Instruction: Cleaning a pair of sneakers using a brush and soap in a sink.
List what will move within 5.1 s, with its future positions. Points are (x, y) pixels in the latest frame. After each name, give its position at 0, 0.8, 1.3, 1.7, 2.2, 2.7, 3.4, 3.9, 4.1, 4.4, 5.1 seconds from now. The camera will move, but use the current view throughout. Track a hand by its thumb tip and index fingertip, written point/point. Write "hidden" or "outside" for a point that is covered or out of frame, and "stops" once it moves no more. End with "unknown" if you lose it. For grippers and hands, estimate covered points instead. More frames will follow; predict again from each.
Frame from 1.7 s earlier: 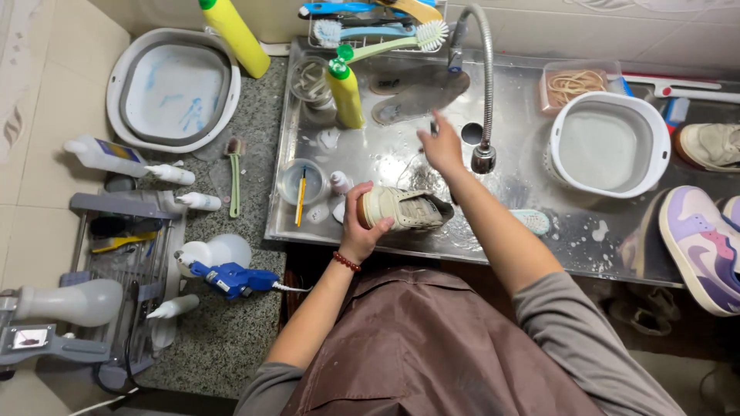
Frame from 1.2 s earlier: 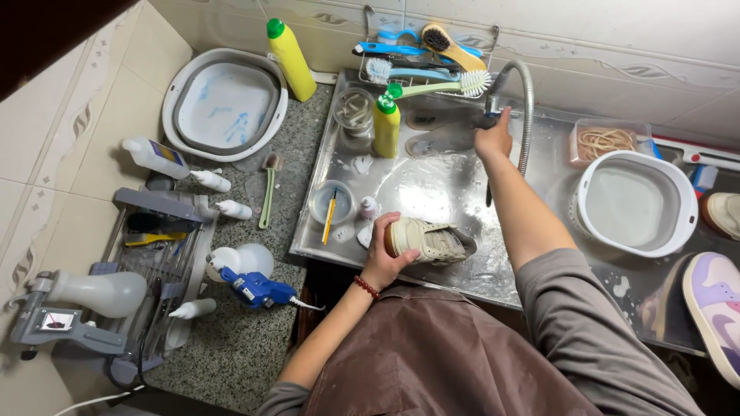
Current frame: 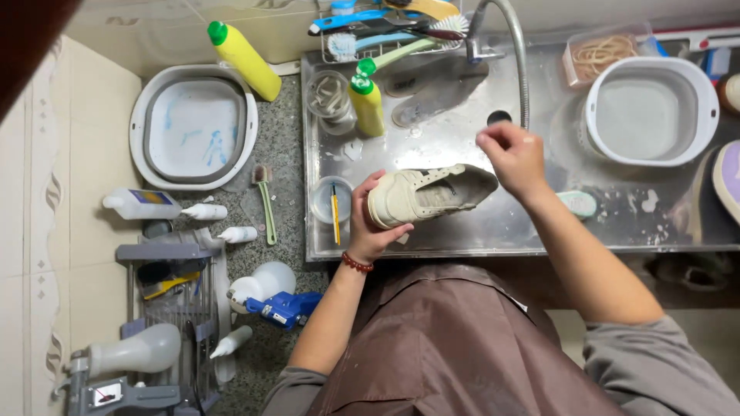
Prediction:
cream sneaker with black stripes: (430, 194) (501, 207) (479, 210) (464, 165) (425, 171) (433, 196) (449, 187) (444, 186) stops
small white sponge: (373, 220) (373, 220) (373, 220) (373, 220) (435, 216) (493, 212) (498, 180) (485, 148) (471, 132) (474, 136) (475, 141)
left hand: (412, 229)/(379, 182) (490, 248)/(492, 210) (473, 238)/(455, 184) (453, 188)/(422, 137) (419, 194)/(376, 150) (421, 211)/(407, 158) (448, 139)/(457, 141) (435, 139)/(450, 142) stops
right hand: (481, 138)/(482, 136) (503, 214)/(506, 191) (503, 227)/(515, 207) (417, 242)/(415, 226) (445, 215)/(434, 204) (495, 207)/(486, 205) (493, 183)/(491, 176) (479, 155)/(487, 144) (469, 139)/(473, 125) (465, 145)/(469, 135) (478, 147)/(483, 139)

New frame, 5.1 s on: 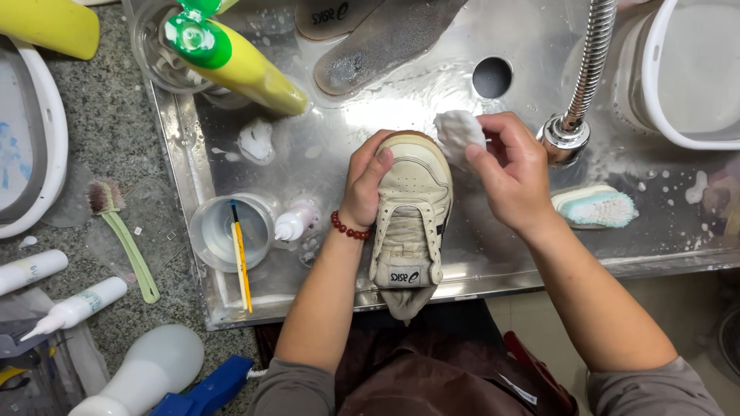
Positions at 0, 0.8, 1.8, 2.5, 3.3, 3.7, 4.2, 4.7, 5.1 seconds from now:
cream sneaker with black stripes: (410, 220) (410, 222) (410, 226) (406, 222) (420, 228) (438, 241) (429, 241) (424, 247) (421, 253)
small white sponge: (458, 134) (409, 145) (395, 128) (417, 138) (406, 137) (402, 144) (431, 157) (406, 161) (383, 171)
left hand: (387, 150)/(411, 142) (395, 153)/(412, 148) (395, 158)/(413, 155) (384, 159)/(404, 157) (393, 158)/(425, 157) (420, 178)/(442, 183) (416, 188)/(461, 190) (413, 187)/(456, 188) (408, 190)/(446, 192)
right hand: (465, 149)/(472, 131) (445, 159)/(444, 149) (438, 159)/(442, 143) (446, 156)/(451, 136) (449, 155)/(452, 140) (456, 159)/(455, 147) (475, 165)/(474, 151) (456, 168)/(451, 156) (438, 176)/(426, 163)

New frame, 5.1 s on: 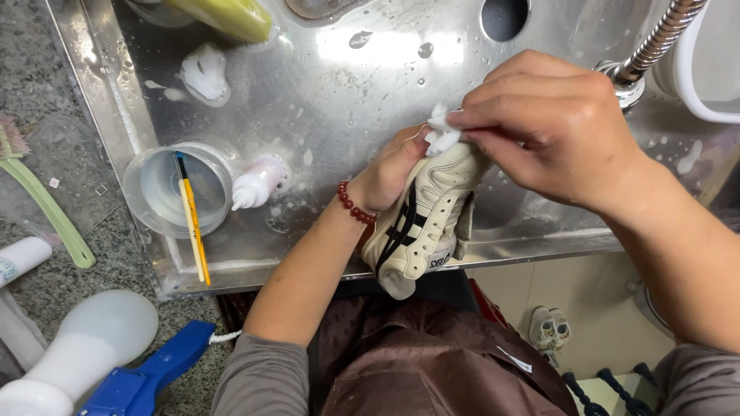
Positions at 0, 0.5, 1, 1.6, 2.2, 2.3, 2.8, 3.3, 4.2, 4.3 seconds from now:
cream sneaker with black stripes: (428, 210) (427, 210) (423, 196) (399, 198) (380, 185) (379, 194) (378, 192) (361, 191) (357, 186) (362, 169)
small white sponge: (442, 131) (448, 117) (492, 105) (463, 110) (467, 138) (472, 154) (469, 117) (462, 165) (453, 170) (463, 175)
left hand: (419, 135)/(460, 138) (415, 136)/(457, 142) (390, 136)/(442, 143) (360, 132)/(408, 129) (335, 119)/(384, 127) (333, 125)/(373, 131) (337, 120)/(380, 129) (325, 118)/(392, 116) (302, 108)/(364, 103) (320, 90)/(365, 88)
right hand: (476, 125)/(465, 108) (483, 121)/(476, 103) (499, 125)/(508, 104) (477, 127)/(487, 118) (472, 155)/(480, 145) (476, 156)/(485, 140) (477, 136)/(492, 117) (467, 170)/(476, 155) (457, 180)/(439, 157) (481, 172)/(451, 155)

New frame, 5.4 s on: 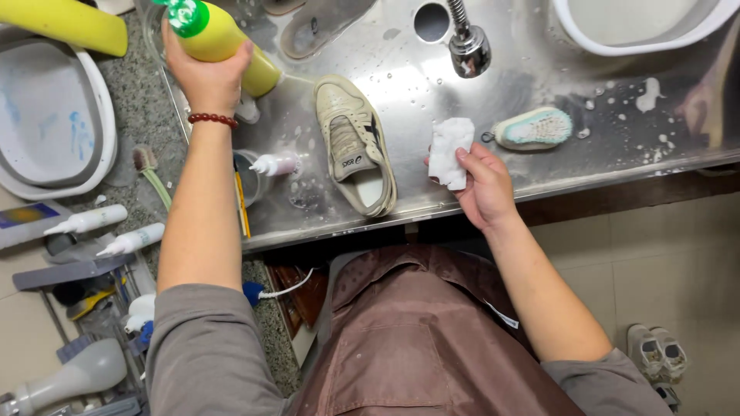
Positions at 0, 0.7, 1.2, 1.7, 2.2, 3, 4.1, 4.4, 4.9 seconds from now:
cream sneaker with black stripes: (355, 144) (355, 144) (355, 144) (355, 144) (355, 144) (355, 144) (371, 172) stops
small white sponge: (450, 151) (470, 140) (475, 112) (478, 118) (477, 127) (463, 145) (465, 176) (450, 178) (447, 162)
yellow bottle with open green flip cap: (225, 46) (338, 91) (384, 89) (379, 98) (276, 66) (258, 107) stops
left hand: (256, 48)/(209, 19) (351, 96)/(366, 64) (417, 101)/(427, 85) (396, 91)/(414, 84) (301, 60)/(267, 45) (284, 139)/(243, 132) (353, 149)/(331, 109) (352, 153)/(326, 113) (360, 163)/(330, 127)
right hand: (462, 151)/(445, 141) (493, 137)/(468, 125) (494, 113)/(469, 106) (491, 122)/(470, 108) (468, 160)/(472, 119) (473, 145)/(458, 131) (468, 174)/(457, 173) (459, 183)/(443, 163) (444, 172)/(446, 148)

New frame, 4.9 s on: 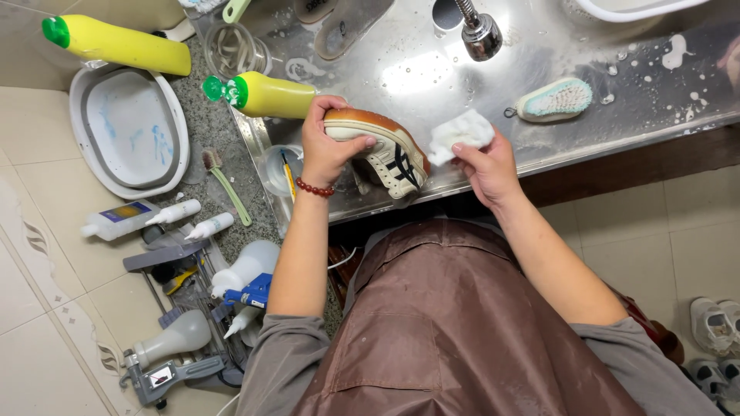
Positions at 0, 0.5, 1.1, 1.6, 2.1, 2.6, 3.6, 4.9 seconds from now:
cream sneaker with black stripes: (379, 148) (385, 152) (395, 145) (389, 149) (384, 149) (382, 149) (421, 133) (429, 119)
small white sponge: (460, 135) (460, 134) (473, 145) (450, 135) (412, 134) (418, 134) (437, 112) (452, 95)
left hand: (373, 141)/(343, 108) (370, 140)/(342, 108) (383, 134)/(356, 100) (373, 136)/(346, 104) (367, 133)/(343, 101) (366, 136)/(341, 106) (444, 129)/(425, 94) (447, 113)/(426, 75)
right hand: (458, 145)/(459, 121) (476, 128)/(455, 117) (485, 148)/(467, 139) (443, 145)/(449, 127) (410, 136)/(410, 128) (417, 140)/(416, 132) (444, 116)/(443, 106) (461, 104)/(455, 89)

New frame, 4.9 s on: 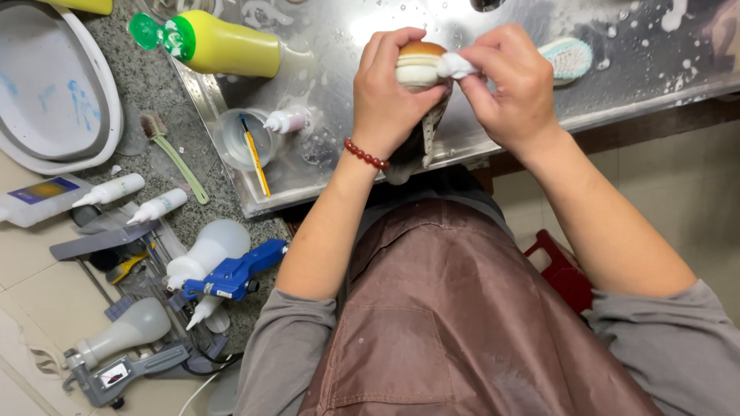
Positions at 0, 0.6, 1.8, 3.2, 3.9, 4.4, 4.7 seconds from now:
cream sneaker with black stripes: (423, 92) (417, 97) (395, 116) (359, 108) (361, 107) (358, 110) (359, 116)
small white sponge: (454, 66) (449, 72) (425, 77) (394, 84) (413, 108) (392, 85) (400, 94)
left hand: (446, 87)/(424, 40) (438, 85)/(412, 45) (405, 92)/(369, 55) (302, 54)/(300, 52) (305, 57)/(301, 55) (295, 62)/(295, 63) (294, 65)/(295, 65)
right hand: (464, 77)/(460, 60) (444, 77)/(445, 66) (424, 82)/(419, 65) (385, 90)/(390, 89) (402, 102)/(403, 98) (387, 92)/(390, 89) (395, 100)/(398, 96)

